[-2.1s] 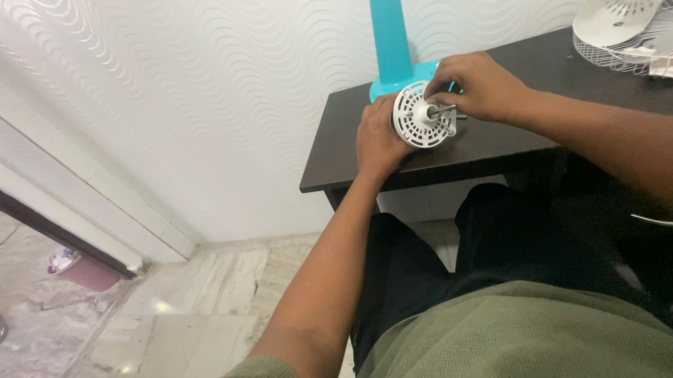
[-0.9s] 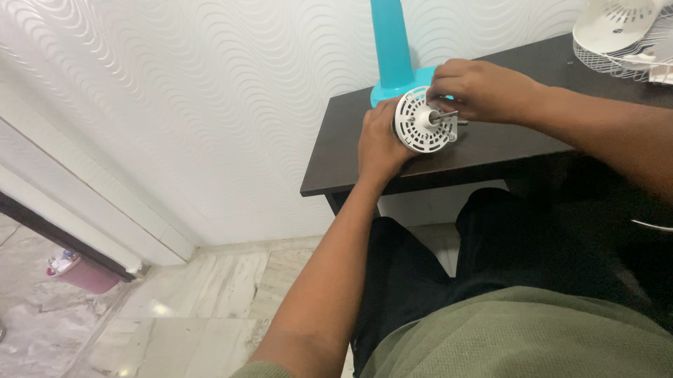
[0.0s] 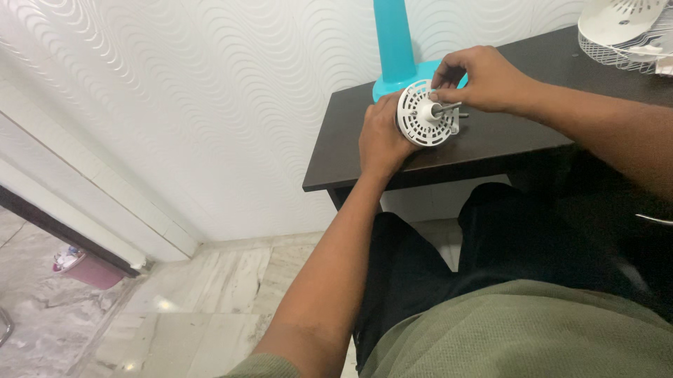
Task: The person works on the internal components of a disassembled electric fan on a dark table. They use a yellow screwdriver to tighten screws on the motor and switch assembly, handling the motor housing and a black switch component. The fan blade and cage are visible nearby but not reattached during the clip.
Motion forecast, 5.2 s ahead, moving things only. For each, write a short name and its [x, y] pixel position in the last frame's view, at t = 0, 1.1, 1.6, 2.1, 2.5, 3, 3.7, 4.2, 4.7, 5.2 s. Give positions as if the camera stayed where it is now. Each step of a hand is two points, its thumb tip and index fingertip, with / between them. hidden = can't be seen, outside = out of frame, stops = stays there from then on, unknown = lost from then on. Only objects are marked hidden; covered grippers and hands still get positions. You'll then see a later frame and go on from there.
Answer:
left hand: [433, 135]/[411, 89] [424, 135]/[399, 93] stops
right hand: [437, 98]/[441, 84] [459, 76]/[464, 68] [456, 75]/[460, 70] [462, 90]/[459, 71] [457, 88]/[464, 72] [455, 89]/[462, 85] [449, 82]/[471, 81] [453, 84]/[459, 68] [455, 86]/[456, 69] [445, 85]/[452, 73]

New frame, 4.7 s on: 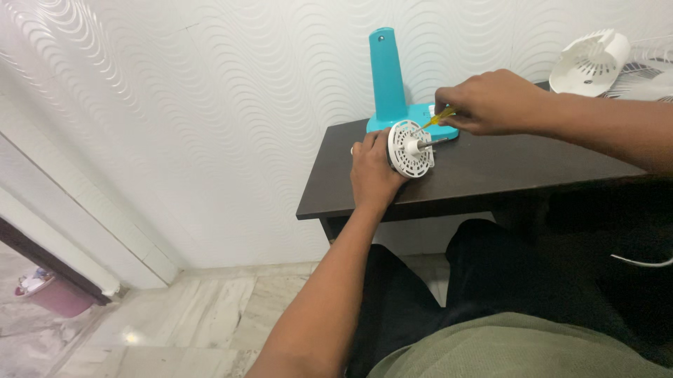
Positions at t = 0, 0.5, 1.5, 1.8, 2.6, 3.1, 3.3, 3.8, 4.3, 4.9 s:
right hand: [445, 126]/[447, 111] [436, 124]/[443, 115] [440, 124]/[459, 124] [445, 127]/[446, 117] [441, 126]/[445, 119] [440, 120]/[449, 126] [442, 129]/[447, 122] [437, 127]/[442, 123] [448, 128]/[444, 119] [442, 127]/[452, 129]

